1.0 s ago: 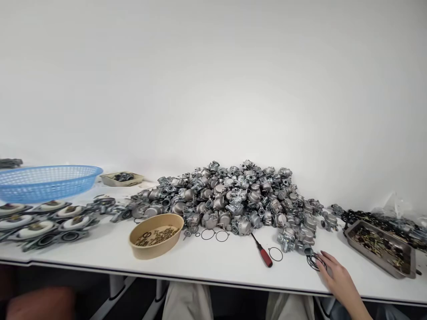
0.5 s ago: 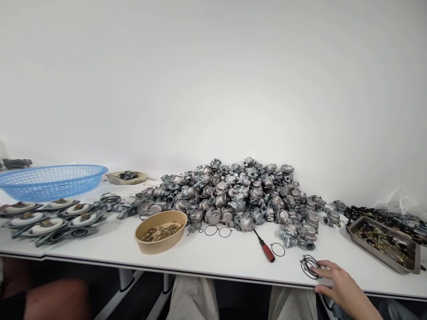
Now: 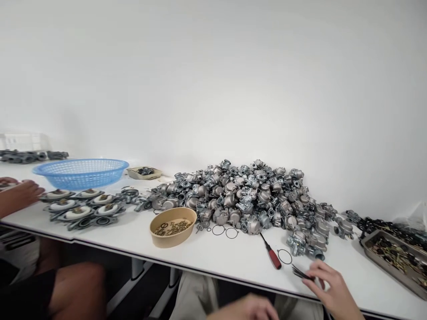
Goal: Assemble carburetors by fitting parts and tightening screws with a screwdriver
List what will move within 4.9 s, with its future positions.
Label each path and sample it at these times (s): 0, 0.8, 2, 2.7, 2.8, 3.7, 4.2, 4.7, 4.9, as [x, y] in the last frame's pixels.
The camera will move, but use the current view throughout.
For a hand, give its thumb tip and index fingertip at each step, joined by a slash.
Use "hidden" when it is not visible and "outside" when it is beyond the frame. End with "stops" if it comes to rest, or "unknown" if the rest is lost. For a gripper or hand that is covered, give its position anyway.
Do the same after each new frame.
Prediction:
bunch of black rubber O-rings: [302, 275] [262, 252] [258, 257] [259, 251] [259, 249] [258, 250] [257, 252] [259, 250] [260, 248]
left hand: [270, 286]/[272, 286] [257, 256]/[257, 253] [260, 259]/[254, 262] [259, 254]/[257, 256] [257, 252]/[257, 252] [254, 249]/[255, 249] [255, 249]/[255, 250] [254, 246]/[255, 247] [256, 249]/[254, 252]
right hand: [300, 271]/[301, 277] [259, 248]/[258, 250] [259, 260]/[256, 261] [257, 254]/[258, 260] [259, 252]/[259, 260] unknown

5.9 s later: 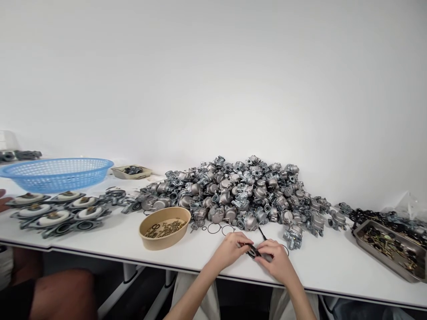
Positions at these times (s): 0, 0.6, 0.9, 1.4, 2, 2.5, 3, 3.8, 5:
left hand: [248, 247]/[255, 247] [248, 250]/[255, 245] [250, 250]/[256, 243] [248, 243]/[250, 245] [249, 242]/[249, 244] [246, 244]/[252, 239] [250, 245]/[254, 239] [249, 241]/[252, 241] [250, 236]/[254, 233]
right hand: [255, 257]/[253, 256] [253, 267]/[252, 267] [257, 254]/[255, 256] [256, 254]/[256, 260] [258, 248]/[259, 257] [253, 255]/[252, 261] [256, 250]/[255, 255] [250, 269]/[254, 270] [255, 260]/[257, 262]

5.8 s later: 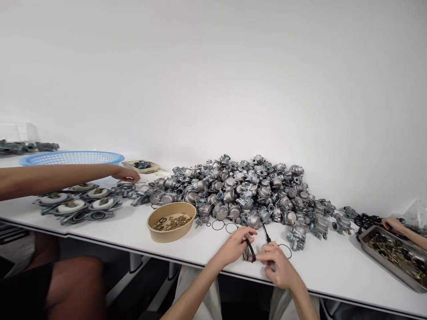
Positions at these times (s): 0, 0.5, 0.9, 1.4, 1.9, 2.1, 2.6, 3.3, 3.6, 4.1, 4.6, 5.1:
bunch of black rubber O-rings: [250, 252] [245, 247] [250, 251] [255, 246] [254, 248] [254, 247] [255, 248] [255, 248] [258, 250] [259, 251] [261, 252] [263, 256]
left hand: [250, 239]/[257, 236] [253, 235]/[257, 239] [256, 237]/[261, 244] [253, 235]/[259, 236] [248, 249]/[258, 239] [249, 250]/[258, 241] [248, 245]/[255, 241] [248, 248]/[253, 248] [257, 253]/[257, 259] [260, 255]/[256, 259] [255, 257]/[255, 256] [262, 266]/[261, 257]
right hand: [266, 270]/[254, 267] [265, 266]/[249, 248] [264, 269]/[254, 269] [262, 258]/[262, 265] [256, 252]/[258, 258] [257, 251]/[257, 253] [258, 255]/[261, 261] [259, 254]/[262, 261] [261, 253]/[261, 258] [260, 254]/[262, 259] [262, 251]/[263, 258] [266, 252]/[262, 254]

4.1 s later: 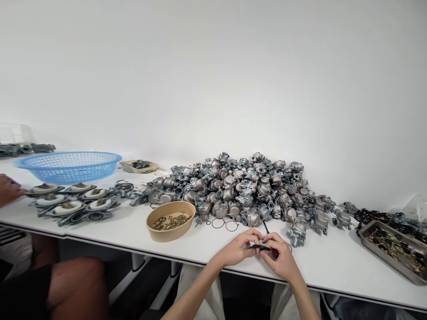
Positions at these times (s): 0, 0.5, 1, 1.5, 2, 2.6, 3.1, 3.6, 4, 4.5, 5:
left hand: [261, 252]/[257, 256] [256, 254]/[256, 253] [263, 263]/[262, 254] [266, 261]/[261, 262] unknown
right hand: [261, 251]/[263, 256] [262, 248]/[264, 255] [267, 249]/[262, 251] [268, 245]/[259, 243] [269, 244]/[257, 240] [270, 242]/[260, 240] [269, 242]/[260, 241] [266, 245]/[258, 236] [266, 245]/[256, 238] [264, 244]/[257, 244] [265, 241]/[262, 242]

